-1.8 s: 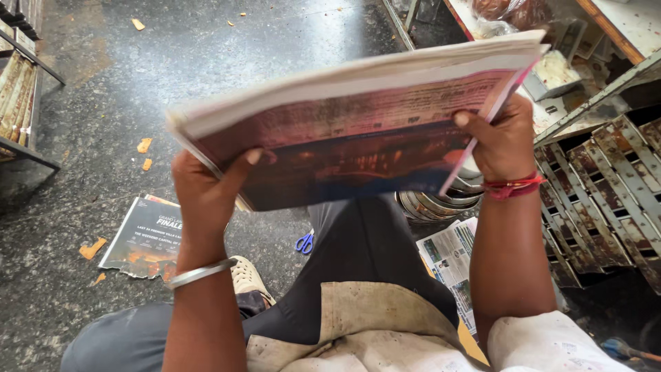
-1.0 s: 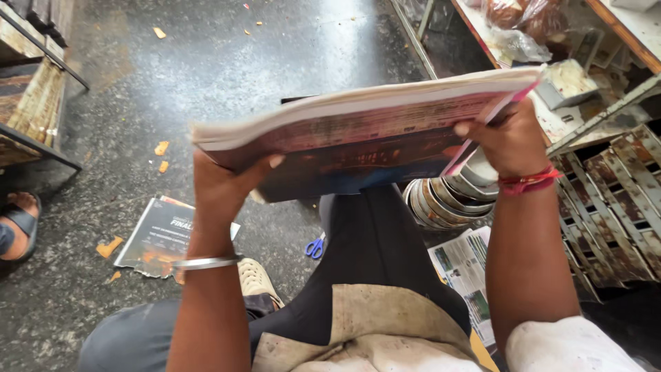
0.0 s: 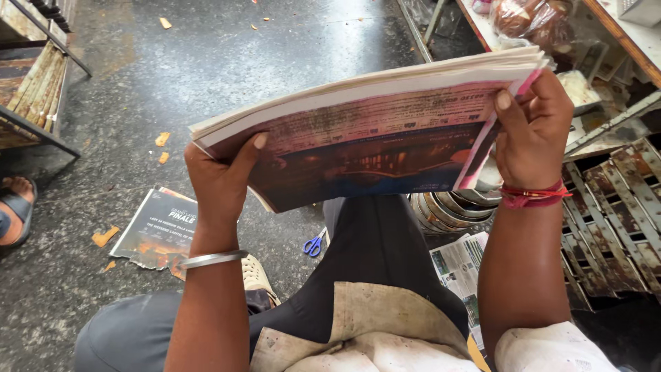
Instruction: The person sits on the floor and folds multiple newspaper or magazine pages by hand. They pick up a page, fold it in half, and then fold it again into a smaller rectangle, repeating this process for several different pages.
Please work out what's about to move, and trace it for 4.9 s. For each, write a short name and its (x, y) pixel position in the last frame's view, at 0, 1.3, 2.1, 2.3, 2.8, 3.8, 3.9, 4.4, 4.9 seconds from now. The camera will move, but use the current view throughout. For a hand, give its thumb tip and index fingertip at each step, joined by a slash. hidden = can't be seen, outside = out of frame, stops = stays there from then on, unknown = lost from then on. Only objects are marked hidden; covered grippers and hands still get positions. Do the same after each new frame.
stack of newspaper pages: (370, 136) (284, 135) (247, 151) (239, 153) (226, 171) (224, 156) (223, 154) (238, 163) (238, 173)
left hand: (265, 137)/(260, 125) (216, 126)/(212, 133) (246, 158)/(244, 155) (235, 170)/(233, 165) (231, 166)/(226, 163) (218, 161)/(165, 136) (222, 164)/(188, 139) (209, 152)/(203, 147) (196, 150)/(194, 147)
right hand: (501, 93)/(511, 71) (327, 77)/(329, 75) (255, 147)/(252, 136) (240, 161)/(238, 149) (236, 157)/(230, 152) (251, 132)/(246, 135) (253, 127)/(248, 131) (266, 109)/(260, 112) (261, 115)/(256, 117)

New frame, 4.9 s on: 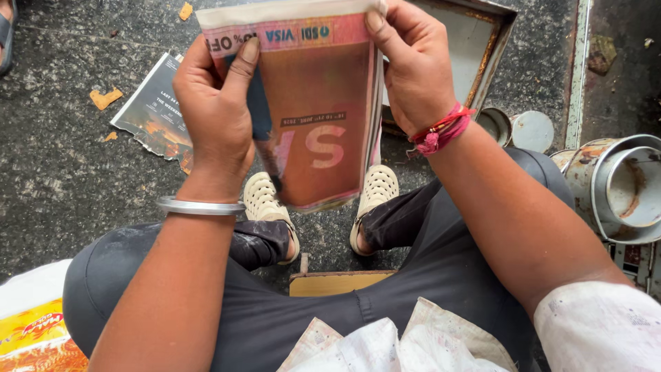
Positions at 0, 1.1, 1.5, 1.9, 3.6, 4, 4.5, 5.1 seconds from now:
stack of newspaper pages: (308, 101) (324, 78) (326, 93) (333, 82) hidden (342, 123) (310, 45) (339, 80)
left hand: (255, 44)/(252, 36) (257, 38)/(276, 39) (249, 24)/(261, 32) (277, 48)/(277, 61) (255, 52)/(245, 60) (328, 115)/(318, 78) (245, 36)/(260, 32) (240, 54)/(334, 60)
right hand: (376, 12)/(362, 12) outside outside outside unknown

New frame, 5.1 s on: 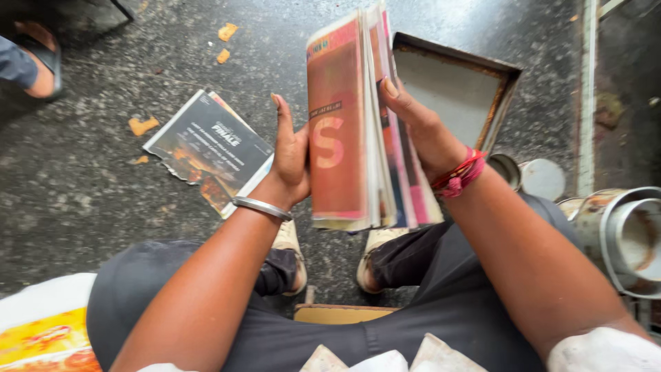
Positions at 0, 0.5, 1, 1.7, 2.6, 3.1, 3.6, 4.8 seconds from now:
stack of newspaper pages: (356, 124) (339, 115) (330, 127) (340, 131) (343, 128) (357, 113) (353, 114) (401, 161)
left hand: (272, 97)/(353, 106) (262, 106)/(336, 106) (264, 113)/(332, 112) (268, 117)/(324, 115) (267, 108)/(308, 102) (284, 111)/(315, 106) (305, 121)/(327, 118) (323, 150)/(316, 78)
right hand: (388, 87)/(356, 73) (371, 106)/(350, 76) (403, 98)/(395, 44) (415, 69)/(412, 51) (444, 44)/(449, 8) (439, 48)/(445, 24) (430, 54)/(434, 29) (402, 142)/(392, 119)

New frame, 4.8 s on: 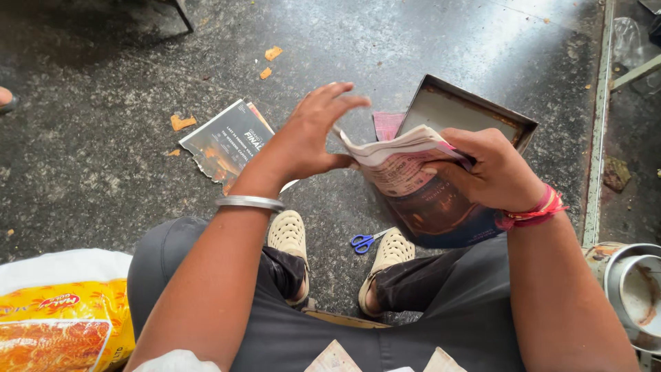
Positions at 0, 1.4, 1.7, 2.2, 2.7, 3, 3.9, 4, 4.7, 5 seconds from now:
stack of newspaper pages: (429, 186) (358, 227) (375, 234) (363, 251) (360, 225) (377, 199) (401, 151) (389, 149) (360, 122) (399, 118)
left hand: (358, 167)/(363, 104) (350, 202)/(353, 198) (356, 198)/(354, 198) (366, 193)/(363, 194) (364, 164)/(356, 167) (355, 167)/(331, 162) (318, 163)/(322, 146) (310, 135)/(317, 121) (267, 82)/(279, 72) (318, 118)/(320, 106)
right hand: (432, 169)/(426, 148) (374, 206)/(367, 187) (374, 206)/(365, 193) (384, 197)/(383, 192) (407, 155)/(430, 162) (442, 146)/(476, 157) (460, 142)/(487, 137) (459, 156)/(478, 143) (457, 102)/(448, 97) (473, 96)/(463, 89)

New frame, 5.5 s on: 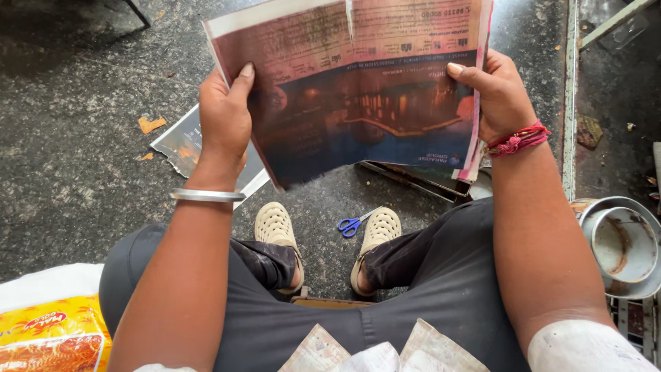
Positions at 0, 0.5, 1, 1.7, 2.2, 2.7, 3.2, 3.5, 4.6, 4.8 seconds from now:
stack of newspaper pages: (356, 91) (358, 87) (341, 88) (349, 90) (254, 67) (239, 79) (341, 125) (350, 120) (39, 136) (47, 134)
left hand: (251, 67)/(266, 66) (272, 82)/(272, 71) (261, 73)/(262, 69) (240, 56)/(239, 56) (191, 25)/(189, 22) (195, 35)/(187, 35) (294, 82)/(298, 75) (316, 95)/(310, 85) (95, 205)/(68, 178) (72, 233)/outside
right hand: (452, 69)/(444, 58) (451, 65)/(441, 40) (438, 70)/(427, 55) (453, 47)/(446, 37) (518, 16)/(506, 28) (543, 5)/(536, 4) (372, 88)/(361, 78) (378, 85)/(382, 63) (187, 196)/(155, 142) (176, 204)/(152, 162)

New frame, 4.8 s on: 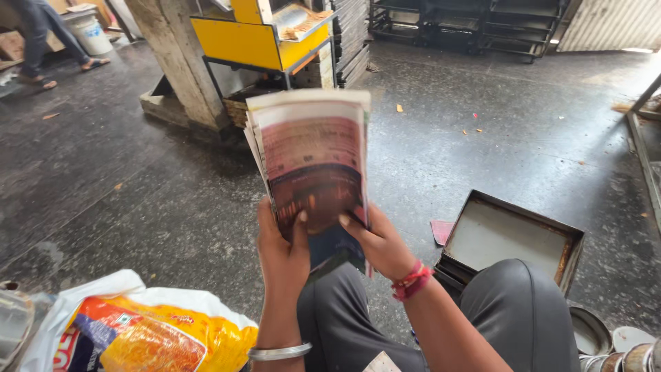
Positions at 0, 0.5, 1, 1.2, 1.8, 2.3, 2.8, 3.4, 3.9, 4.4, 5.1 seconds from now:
stack of newspaper pages: (313, 178) (345, 200) (328, 183) (305, 189) (323, 200) (335, 213) (340, 215) (338, 209) (337, 216) (352, 212) (363, 224)
left hand: (300, 220)/(285, 200) (336, 259)/(334, 247) (316, 247)/(314, 243) (300, 249)/(289, 236) (306, 236)/(287, 221) (309, 252)/(300, 240) (318, 233)/(307, 209) (305, 230)/(295, 214) (315, 236)/(312, 221) (320, 232)/(309, 204) (320, 247)/(320, 228)
right hand: (343, 221)/(337, 201) (379, 222)/(369, 215) (358, 228)/(351, 214) (343, 233)/(336, 219) (361, 227)/(358, 210) (361, 228)/(353, 214) (361, 225)/(355, 209) (367, 214)/(360, 200) (364, 223)/(357, 206) (376, 226)/(372, 203) (409, 219)/(408, 189)

